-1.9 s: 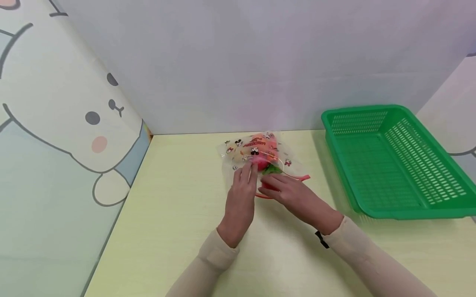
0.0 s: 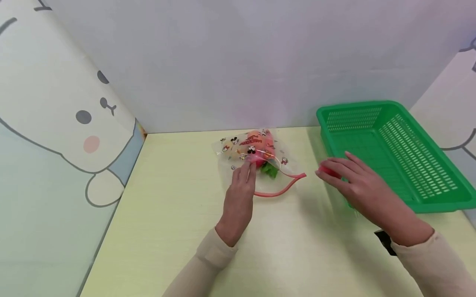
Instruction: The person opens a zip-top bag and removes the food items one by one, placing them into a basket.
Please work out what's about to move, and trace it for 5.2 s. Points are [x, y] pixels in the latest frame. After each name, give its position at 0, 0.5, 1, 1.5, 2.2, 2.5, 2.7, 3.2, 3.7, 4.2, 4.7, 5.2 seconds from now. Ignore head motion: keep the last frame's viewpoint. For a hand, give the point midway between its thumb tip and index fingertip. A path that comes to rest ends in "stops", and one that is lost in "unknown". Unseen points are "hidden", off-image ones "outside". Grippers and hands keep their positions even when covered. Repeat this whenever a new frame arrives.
pink peach: [329, 172] [357, 170] [375, 172] [371, 182] [367, 190] [365, 191] [373, 197] stops
right hand: [331, 182] [357, 176] [371, 179] [368, 189] [372, 197] [370, 198] [366, 195] [360, 179] [307, 188] [273, 197] [264, 187] [258, 181]

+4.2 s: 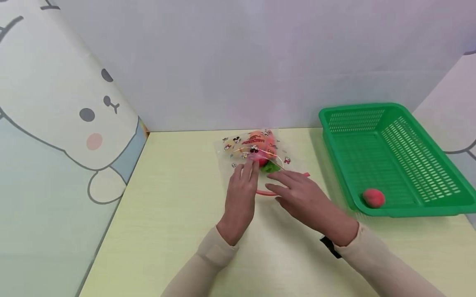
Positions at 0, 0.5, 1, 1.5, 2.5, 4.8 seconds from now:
left hand: [255, 177] [256, 175] [257, 175] [258, 175] [262, 177] [266, 179]
right hand: [273, 197] [265, 187] [259, 181] [258, 177] [259, 174] unknown

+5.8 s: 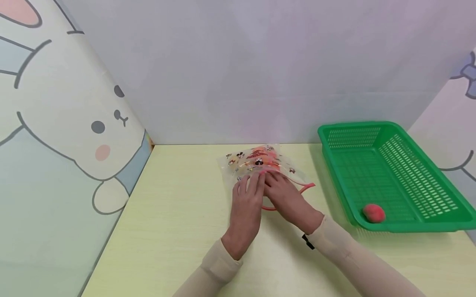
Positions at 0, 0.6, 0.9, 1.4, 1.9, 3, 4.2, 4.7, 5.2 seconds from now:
red pomegranate-like fruit: hidden hidden hidden [272, 191] [287, 193] [357, 171] [362, 189] [359, 195] [360, 197]
right hand: [261, 193] [265, 199] [267, 203] [272, 203] [289, 205] [355, 175] [365, 195] [364, 198] [361, 202]

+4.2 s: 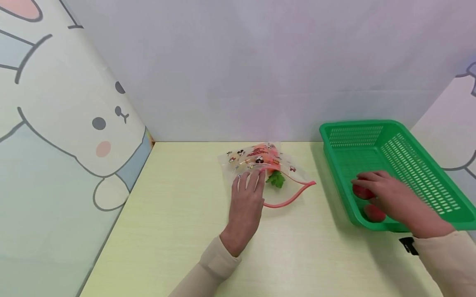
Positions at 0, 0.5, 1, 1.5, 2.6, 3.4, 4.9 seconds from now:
red pomegranate-like fruit: [364, 189] [360, 194] [361, 196] [359, 194] [350, 173] stops
right hand: [366, 195] [366, 198] [362, 201] [364, 198] [316, 196] [276, 204] [270, 180]

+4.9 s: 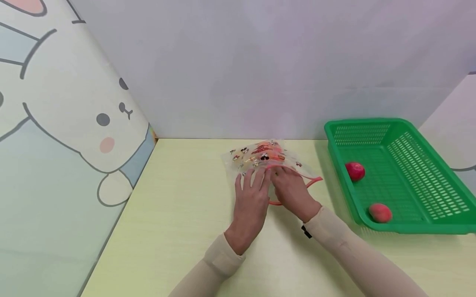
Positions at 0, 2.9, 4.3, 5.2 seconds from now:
orange carrot with green leaves: [277, 157] [274, 160] [279, 181] [283, 188]
right hand: [273, 178] [280, 179] [281, 193] [285, 202]

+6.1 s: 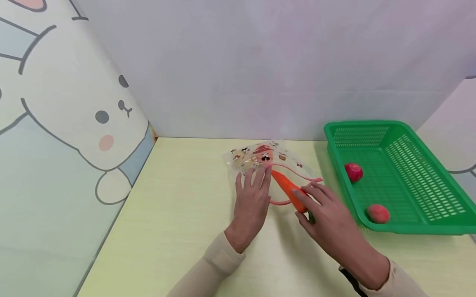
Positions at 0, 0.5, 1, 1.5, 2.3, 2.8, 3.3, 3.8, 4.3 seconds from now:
orange carrot with green leaves: [292, 193] [301, 197] [315, 194] [344, 178] [369, 176] [364, 179] [361, 181] [361, 189] [360, 195]
right hand: [297, 207] [306, 209] [324, 209] [348, 187] [376, 188] [370, 187] [365, 188] [363, 198] [362, 193]

